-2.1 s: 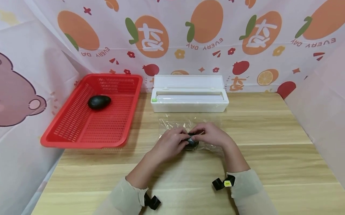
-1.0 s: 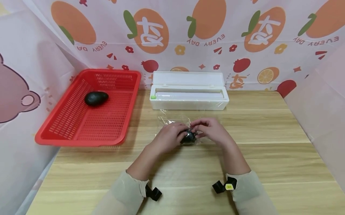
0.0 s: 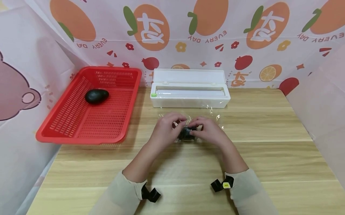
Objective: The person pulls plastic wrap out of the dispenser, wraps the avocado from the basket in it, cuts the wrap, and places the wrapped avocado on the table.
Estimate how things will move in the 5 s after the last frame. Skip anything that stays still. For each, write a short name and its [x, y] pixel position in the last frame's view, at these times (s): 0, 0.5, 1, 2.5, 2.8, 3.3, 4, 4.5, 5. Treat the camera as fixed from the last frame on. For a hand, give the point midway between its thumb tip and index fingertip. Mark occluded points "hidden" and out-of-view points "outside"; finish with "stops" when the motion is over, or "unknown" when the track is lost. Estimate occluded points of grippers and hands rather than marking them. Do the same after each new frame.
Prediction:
dark green avocado: [187, 133] [188, 133] [187, 131] [189, 129] [189, 127] [189, 127] [188, 126] stops
left hand: [177, 123] [177, 134] [177, 131] [183, 128] [178, 126] [178, 127] [178, 125] [176, 124] [167, 117]
right hand: [180, 131] [182, 130] [182, 124] [182, 123] [182, 123] [189, 113] [188, 116] [183, 122] [183, 121]

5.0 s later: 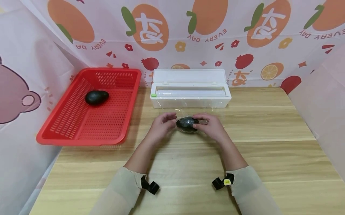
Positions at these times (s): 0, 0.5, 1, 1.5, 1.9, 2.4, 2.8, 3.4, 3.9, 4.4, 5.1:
dark green avocado: [188, 124] [188, 124] [189, 122] [188, 122] [189, 120] [188, 120] [187, 120] [187, 120] [188, 119] [188, 119] [187, 116]
left hand: [167, 118] [172, 118] [177, 122] [177, 120] [176, 118] [173, 112] [175, 114] [176, 115] [179, 117] [179, 116] [176, 111]
right hand: [184, 122] [184, 121] [187, 116] [190, 112] [187, 116] [183, 119] [183, 118] [183, 117] [192, 113] [196, 112] [181, 116]

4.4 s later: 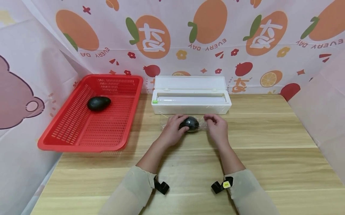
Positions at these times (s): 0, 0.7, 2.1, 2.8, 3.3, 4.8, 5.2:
left hand: [180, 122] [177, 117] [180, 117] [169, 111] [175, 116] [180, 115] [180, 115]
right hand: [197, 118] [182, 122] [189, 116] [183, 118] [184, 118] [193, 112] [190, 115]

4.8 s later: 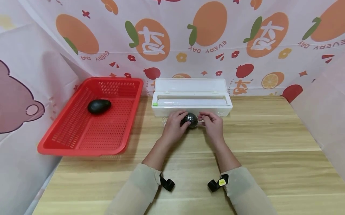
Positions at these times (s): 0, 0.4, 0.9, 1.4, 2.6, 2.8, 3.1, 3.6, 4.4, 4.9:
dark green avocado: [189, 120] [188, 120] [187, 120] [187, 120] [184, 120] [184, 120] [180, 120] hidden hidden hidden
clear plastic wrap sheet: [190, 118] [190, 118] [189, 118] [187, 118] [184, 120] [184, 120] [182, 120] [170, 123] stops
left hand: [181, 118] [180, 117] [178, 116] [167, 110] [151, 104] stops
right hand: [193, 114] [190, 117] [184, 118] [184, 118] [183, 117] [182, 117] [178, 118] [150, 106] stops

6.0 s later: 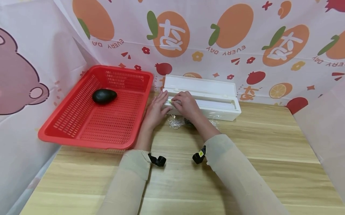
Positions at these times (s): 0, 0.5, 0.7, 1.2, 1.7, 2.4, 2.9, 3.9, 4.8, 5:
right hand: [162, 101] [160, 102] [160, 101] [162, 102] [163, 101] [174, 103] [181, 104] [197, 105] [226, 108] [229, 109]

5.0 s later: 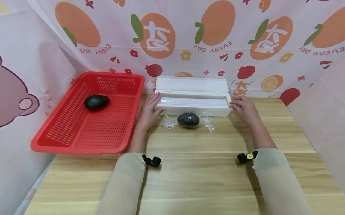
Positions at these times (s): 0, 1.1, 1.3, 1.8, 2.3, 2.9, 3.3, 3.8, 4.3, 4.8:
left hand: [154, 101] [154, 102] [153, 102] [151, 104] [148, 105] [148, 108] [164, 110] [180, 122] stops
right hand: [221, 105] [207, 107] [202, 109] [202, 115] [195, 121] [182, 119] [180, 121] [182, 122] [190, 119] [191, 121]

